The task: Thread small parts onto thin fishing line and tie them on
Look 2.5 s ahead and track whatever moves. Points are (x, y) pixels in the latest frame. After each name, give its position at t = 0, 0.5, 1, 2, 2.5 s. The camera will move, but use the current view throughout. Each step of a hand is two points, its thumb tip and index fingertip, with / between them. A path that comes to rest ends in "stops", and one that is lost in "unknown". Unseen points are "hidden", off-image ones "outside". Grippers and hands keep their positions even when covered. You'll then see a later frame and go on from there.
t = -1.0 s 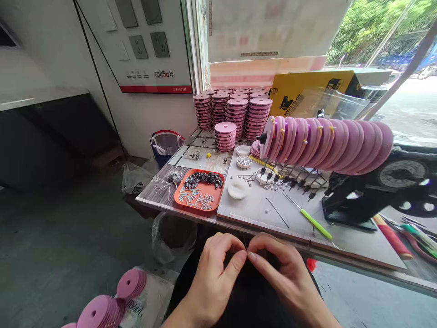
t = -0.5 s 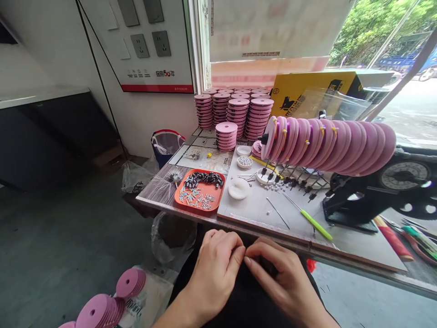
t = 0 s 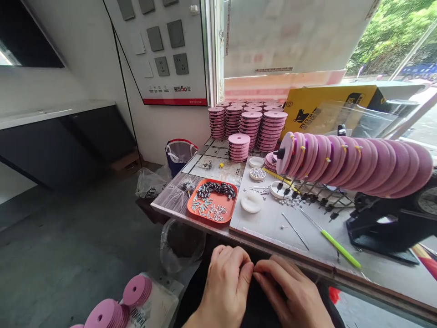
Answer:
left hand: (249, 261)/(251, 279) (249, 262)/(250, 274) (205, 193)/(209, 197) (222, 199)/(225, 203) (226, 202)/(227, 207)

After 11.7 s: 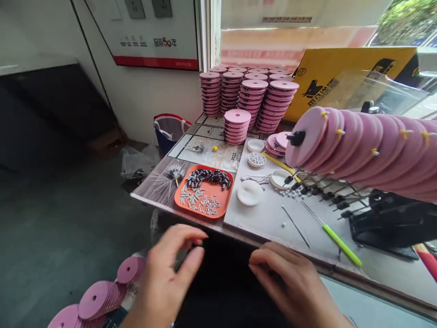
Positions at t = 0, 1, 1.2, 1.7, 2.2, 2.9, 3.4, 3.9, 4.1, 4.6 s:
thin fishing line with small parts: (249, 264) (250, 230) (250, 229) (259, 232) (280, 236) (280, 234) (299, 272) (299, 272) (297, 268) (294, 266)
left hand: (180, 248)/(180, 240) (239, 259)/(247, 229) (239, 259)/(247, 228) (235, 257)/(246, 229) (240, 250)/(248, 226) (244, 253)/(250, 224) (297, 273)/(291, 267) (291, 257)/(291, 266) (294, 260)/(291, 268) (304, 269)/(280, 243)
right hand: (258, 263)/(254, 273) (264, 228)/(261, 241) (263, 229)/(261, 242) (279, 233)/(284, 247) (331, 248)/(336, 262) (330, 250)/(338, 265) (306, 272)/(310, 287) (318, 274)/(303, 273) (316, 277)/(300, 279) (297, 268)/(299, 281)

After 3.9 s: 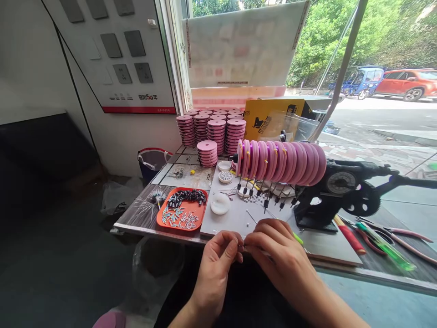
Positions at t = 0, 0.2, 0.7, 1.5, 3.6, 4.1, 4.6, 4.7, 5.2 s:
thin fishing line with small parts: (243, 248) (242, 245) (241, 246) (246, 246) (240, 248) (242, 244) (249, 251) (251, 254) (246, 251)
left hand: (238, 240)/(241, 247) (239, 240)/(240, 249) (244, 243)/(235, 233) (243, 243)/(244, 256) (240, 245)/(238, 260) (241, 243)/(240, 258) (249, 251)/(249, 266) (251, 252)/(252, 269) (251, 252)/(250, 270)
right hand: (249, 242)/(246, 249) (247, 244)/(245, 254) (244, 247)/(244, 255) (258, 242)/(254, 240) unknown

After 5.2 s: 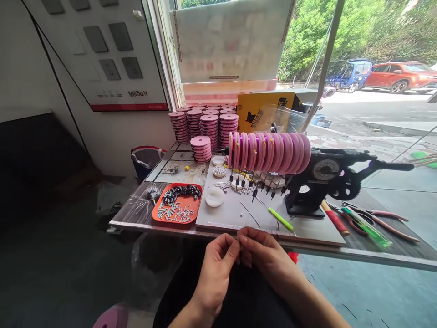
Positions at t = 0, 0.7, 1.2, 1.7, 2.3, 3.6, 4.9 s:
thin fishing line with small parts: (238, 239) (237, 240) (239, 245) (240, 248) (243, 249) (255, 239) (265, 245)
left hand: (242, 239)/(242, 256) (240, 241)/(241, 255) (243, 249)/(245, 256) (242, 253)/(241, 252) (242, 253)/(240, 251) (256, 241)/(254, 244) (264, 246)/(266, 255)
right hand: (239, 236)/(242, 249) (240, 239)/(240, 245) (240, 240)/(241, 249) (242, 243)/(243, 251) (287, 214)/(283, 221) (270, 256)/(261, 247) (275, 252)/(269, 262)

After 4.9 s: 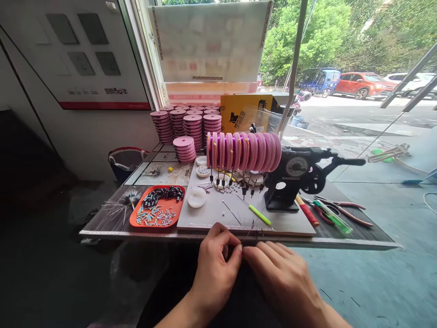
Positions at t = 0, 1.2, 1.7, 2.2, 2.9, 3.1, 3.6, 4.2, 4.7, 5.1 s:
thin fishing line with small parts: (242, 245) (262, 248) (263, 250) (238, 231) (257, 241) (262, 245) (254, 254) (246, 239) (244, 239) (255, 246)
left hand: (242, 245)/(243, 254) (261, 251)/(256, 250) (263, 253)/(260, 255) (238, 240)/(246, 244) (254, 247)/(254, 251) (261, 249)/(255, 247) (247, 245)/(255, 250) (245, 242)/(240, 241) (244, 242)/(237, 238) (249, 246)/(250, 251)
right hand: (251, 250)/(246, 261) (271, 269)/(260, 268) (273, 271)/(262, 277) (239, 227)/(241, 234) (265, 233)/(258, 236) (275, 265)/(262, 266) (263, 267)/(255, 281) (253, 250)/(248, 257) (248, 255)/(245, 264) (251, 269)/(255, 282)

